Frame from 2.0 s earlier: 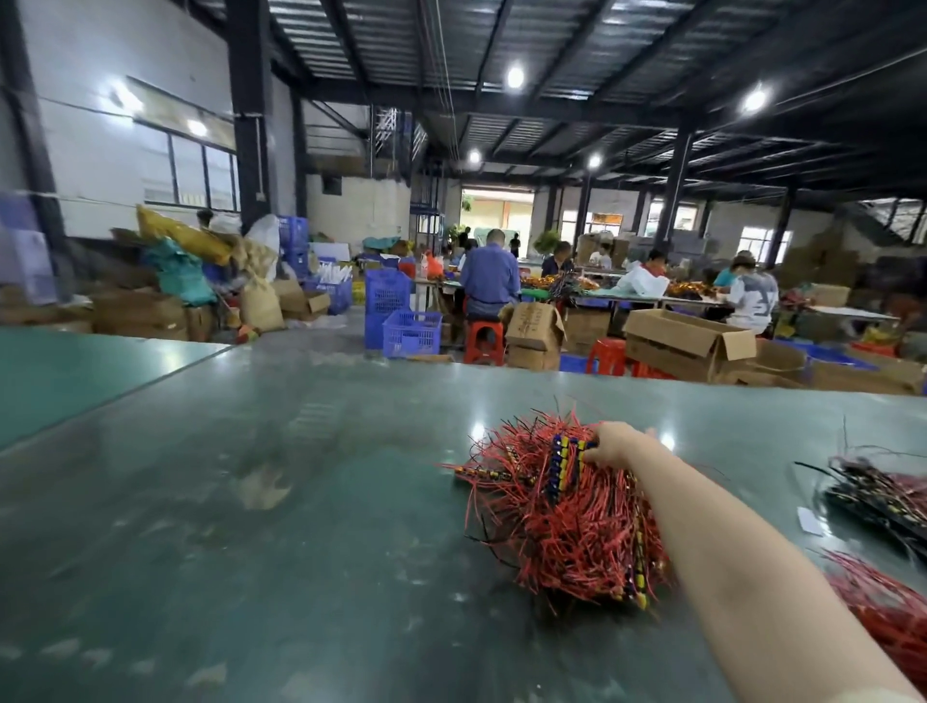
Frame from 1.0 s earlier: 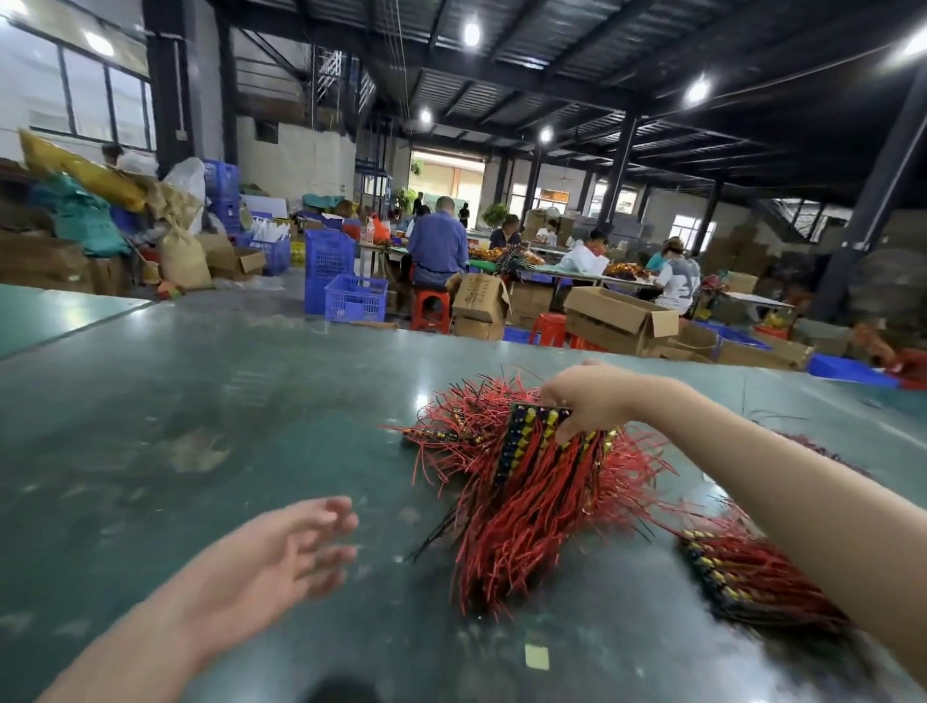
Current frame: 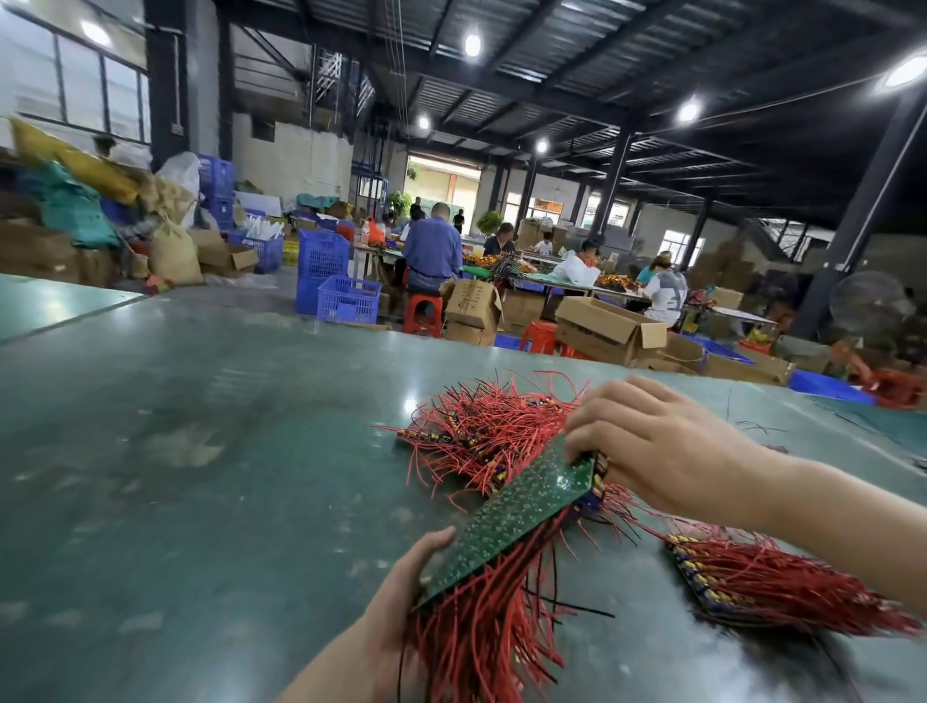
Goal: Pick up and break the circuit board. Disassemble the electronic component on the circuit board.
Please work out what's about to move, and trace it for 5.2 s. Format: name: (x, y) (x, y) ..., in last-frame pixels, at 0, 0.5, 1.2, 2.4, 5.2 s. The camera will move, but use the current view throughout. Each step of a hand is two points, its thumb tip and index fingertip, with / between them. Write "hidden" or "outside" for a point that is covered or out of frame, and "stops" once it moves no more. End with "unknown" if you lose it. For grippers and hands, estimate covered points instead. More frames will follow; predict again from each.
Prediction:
green circuit board with red wires: (510, 522) (511, 524) (505, 548) (478, 551) (577, 561)
left hand: (476, 551)/(496, 590) (453, 577)/(473, 591) (428, 487)/(412, 474) (449, 531)/(414, 500) (432, 573)/(381, 565)
right hand: (582, 450)/(562, 449) (588, 502)/(555, 386) (558, 504)/(554, 512) (520, 516)/(547, 522) (598, 527)/(599, 529)

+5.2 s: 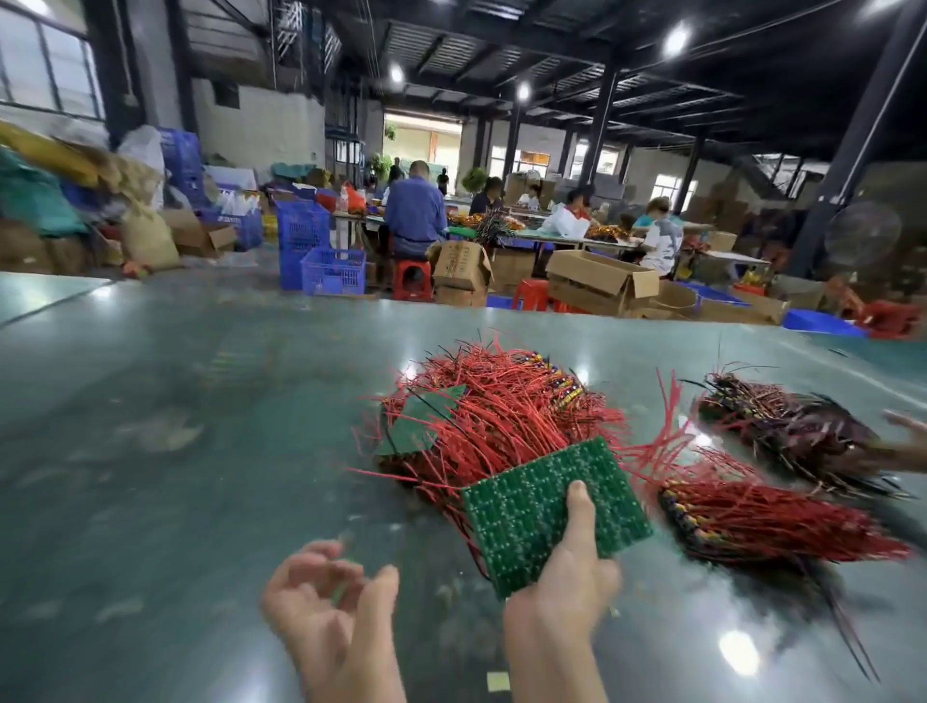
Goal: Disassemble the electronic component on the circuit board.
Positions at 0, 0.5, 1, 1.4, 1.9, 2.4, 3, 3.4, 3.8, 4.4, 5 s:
green circuit board with red wires: (555, 515) (533, 513) (479, 501) (475, 513) (455, 517) (446, 526) (520, 508) (474, 519) (453, 526) (426, 506) (480, 490)
medium wired circuit board section: hidden hidden hidden hidden hidden hidden (405, 457) (404, 493) stops
left hand: (402, 539)/(341, 537) (448, 554)/(443, 525) (460, 508)/(452, 483) (465, 518)/(434, 473) (446, 523)/(412, 482) (439, 531)/(405, 499) (389, 452)/(381, 450) (489, 557)/(472, 520) (481, 567)/(467, 529) (444, 516)/(449, 504) (434, 509)/(408, 474)
right hand: (575, 480)/(578, 481) (543, 484)/(567, 479) (518, 472)/(544, 463) (482, 500)/(504, 461) (460, 518)/(470, 497) (453, 522)/(463, 509) (557, 477)/(513, 472) (486, 491)/(455, 497) (454, 523)/(457, 507) (460, 503)/(489, 476) (499, 495)/(506, 518)

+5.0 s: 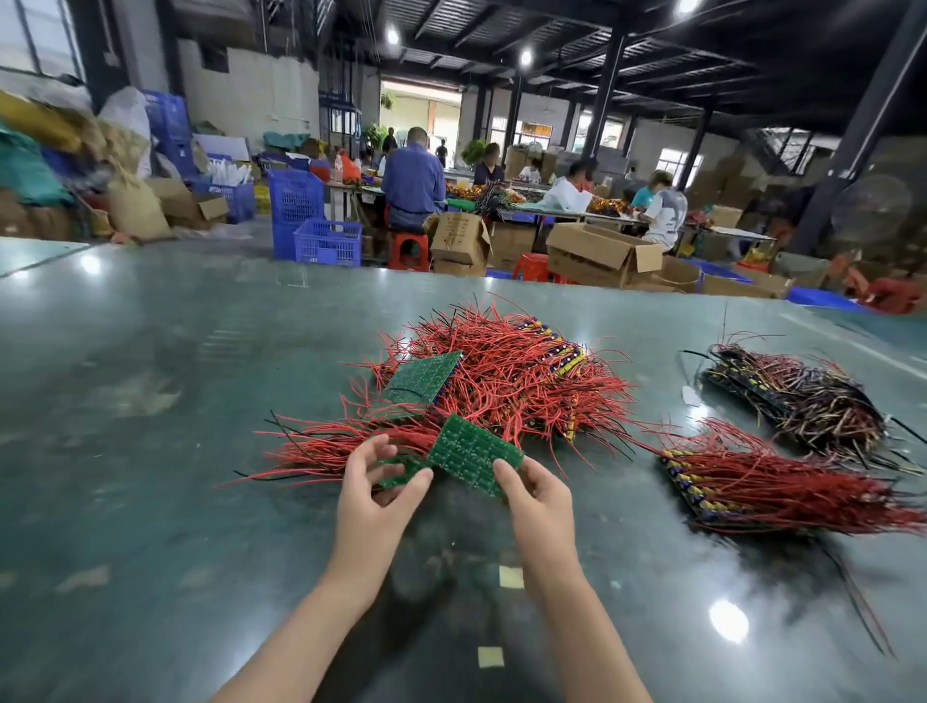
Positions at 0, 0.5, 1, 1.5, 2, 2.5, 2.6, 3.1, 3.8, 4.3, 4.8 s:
green circuit board with red wires: (475, 455) (454, 473) (449, 491) (442, 495) (433, 496) (431, 498) (430, 500) (425, 502) (495, 479) (483, 478) (479, 468)
small wired circuit board section: hidden hidden hidden hidden hidden hidden hidden hidden (290, 482) (351, 494) (383, 446)
left hand: (425, 475)/(397, 438) (431, 489)/(418, 447) (433, 503)/(423, 476) (433, 508)/(426, 475) (438, 520)/(417, 483) (435, 519)/(417, 491) (440, 520)/(414, 493) (432, 516)/(409, 493) (343, 470)/(328, 416) (340, 450)/(314, 381) (410, 409)/(387, 384)
right hand: (495, 461)/(502, 485) (479, 478)/(471, 463) (467, 486)/(459, 475) (451, 498)/(449, 481) (450, 494)/(439, 483) (451, 500)/(440, 493) (449, 499)/(441, 496) (446, 498)/(445, 499) (490, 478)/(487, 473) (473, 481)/(479, 475) (488, 475)/(484, 469)

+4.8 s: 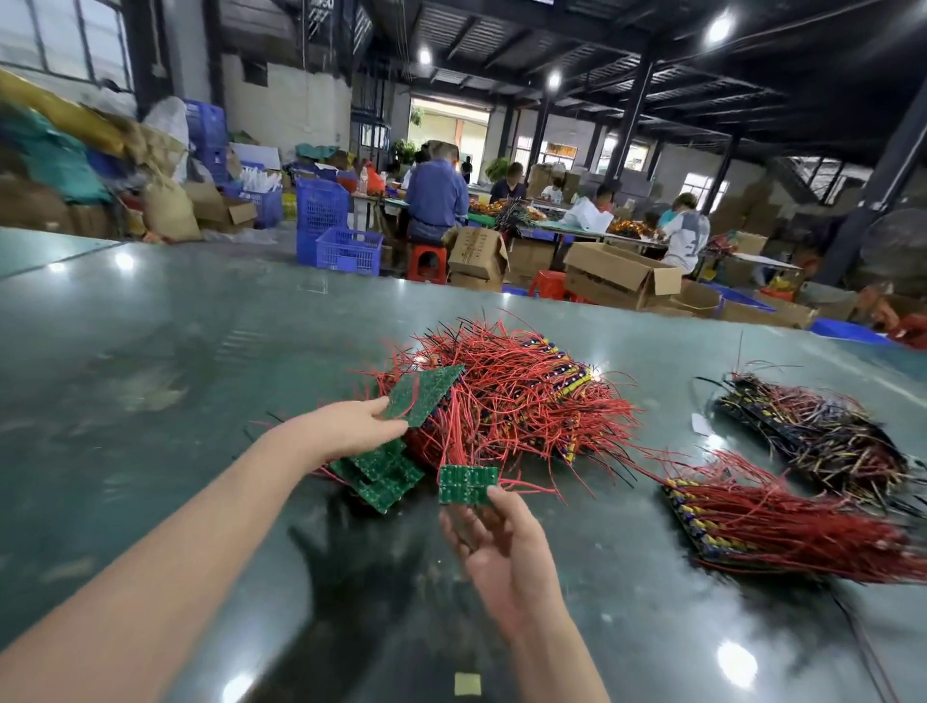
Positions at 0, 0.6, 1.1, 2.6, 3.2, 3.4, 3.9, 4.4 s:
green circuit board with red wires: (468, 486) (414, 491) (416, 502) (414, 524) (475, 498) (484, 498) (432, 507) (419, 511)
wired two-module circuit strip: hidden hidden hidden hidden (369, 497) (335, 478) (288, 514) (288, 514)
left hand: (405, 421)/(385, 394) (406, 515)/(393, 482) (415, 519)/(409, 484) (406, 538)/(399, 523) (390, 506)/(384, 491) (362, 493)/(366, 465) (414, 527)/(420, 484) (410, 523)/(412, 505)
right hand: (476, 494)/(473, 488) (445, 507)/(479, 479) (422, 523)/(429, 473) (425, 523)/(416, 540) (473, 503)/(457, 501) (486, 512)/(463, 497) (437, 519)/(430, 455) (429, 523)/(415, 505)

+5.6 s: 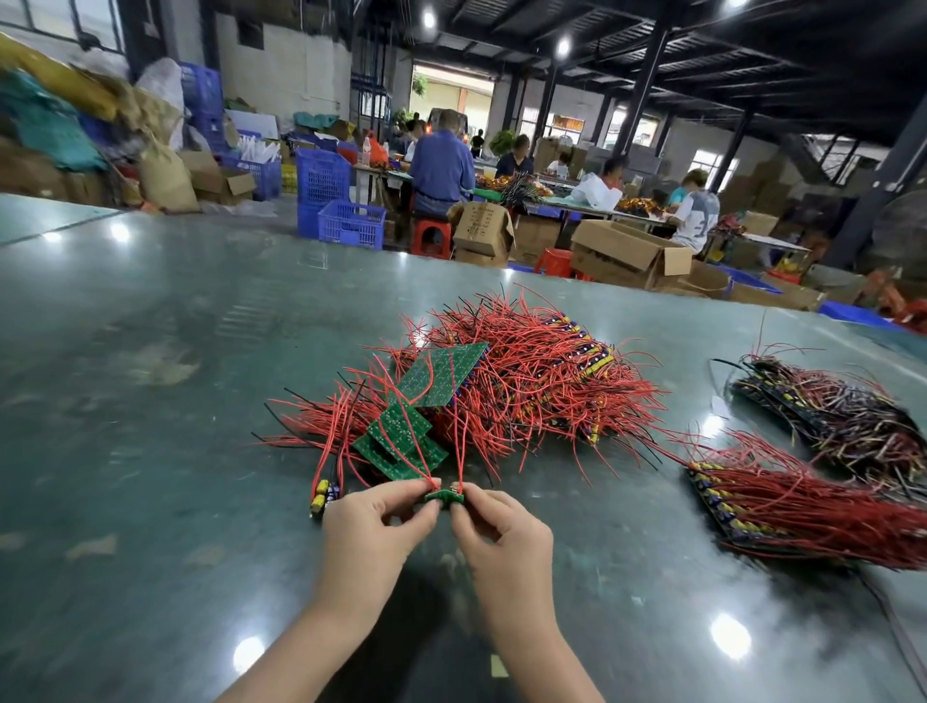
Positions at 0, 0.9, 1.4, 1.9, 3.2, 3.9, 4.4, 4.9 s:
green circuit board with red wires: (445, 496) (539, 479) (557, 471) (537, 461) (491, 500) (487, 501) (483, 495) (472, 511)
left hand: (437, 504)/(440, 480) (361, 471)/(363, 454) (507, 485)/(530, 465) (535, 449)/(524, 426) (481, 512)/(494, 545) (487, 527)/(501, 531) (491, 522)/(503, 542) (492, 503)/(507, 539)
right hand: (454, 505)/(448, 485) (534, 485)/(531, 469) (546, 481)/(555, 458) (514, 486)/(519, 443) (506, 473)/(489, 487) (497, 477)/(486, 482) (496, 477)/(492, 494) (484, 481)/(477, 484)

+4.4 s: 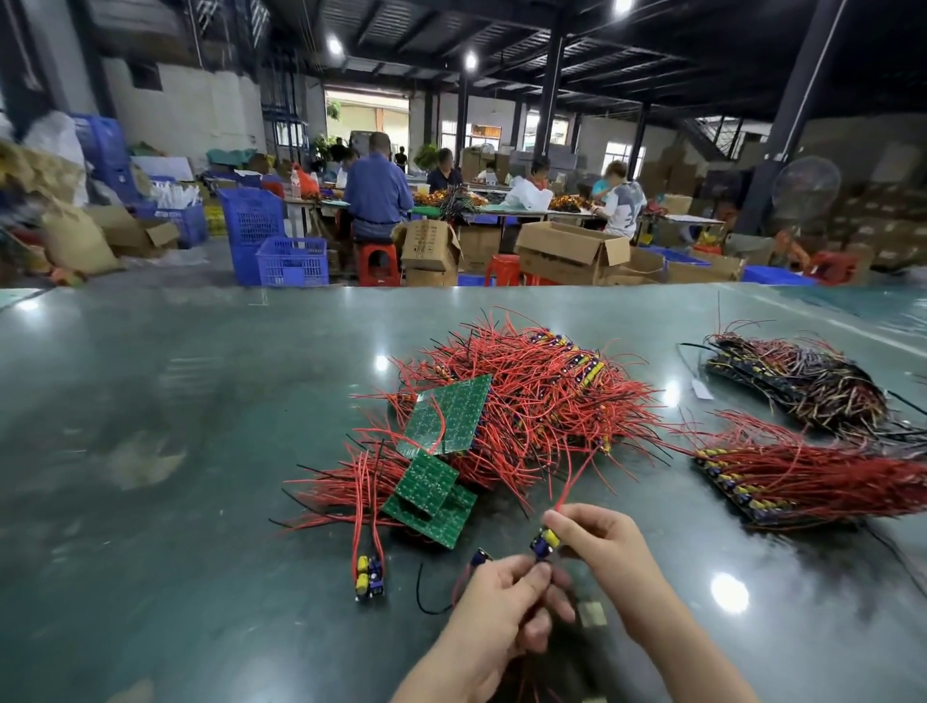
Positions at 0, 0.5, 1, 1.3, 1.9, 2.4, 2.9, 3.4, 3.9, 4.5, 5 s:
green circuit board with red wires: (545, 544) (541, 564) (555, 572) (488, 524) (180, 595) (165, 616) stops
small wired circuit module: (481, 560) (481, 560) (487, 568) (490, 573) (496, 582) (514, 563) (499, 539) (520, 553) (536, 564) (549, 582) (558, 592)
left hand: (546, 564)/(565, 583) (545, 545)/(565, 578) (544, 543)/(533, 583) (466, 497)/(484, 525) (177, 569)/(157, 600) (511, 576)/(506, 505) (485, 546)/(505, 546) (517, 569)/(515, 550) (540, 582)/(542, 576) (554, 582)/(545, 582) (566, 597)/(550, 592)
right hand: (539, 515)/(540, 535) (531, 524)/(526, 529) (581, 483)/(571, 490) (542, 505)/(524, 513) (485, 573)/(491, 563) (506, 565)/(507, 534) (557, 544)/(536, 517) (515, 552)/(508, 528) (533, 523)/(521, 536) (529, 531)/(506, 539) (545, 513)/(531, 508)

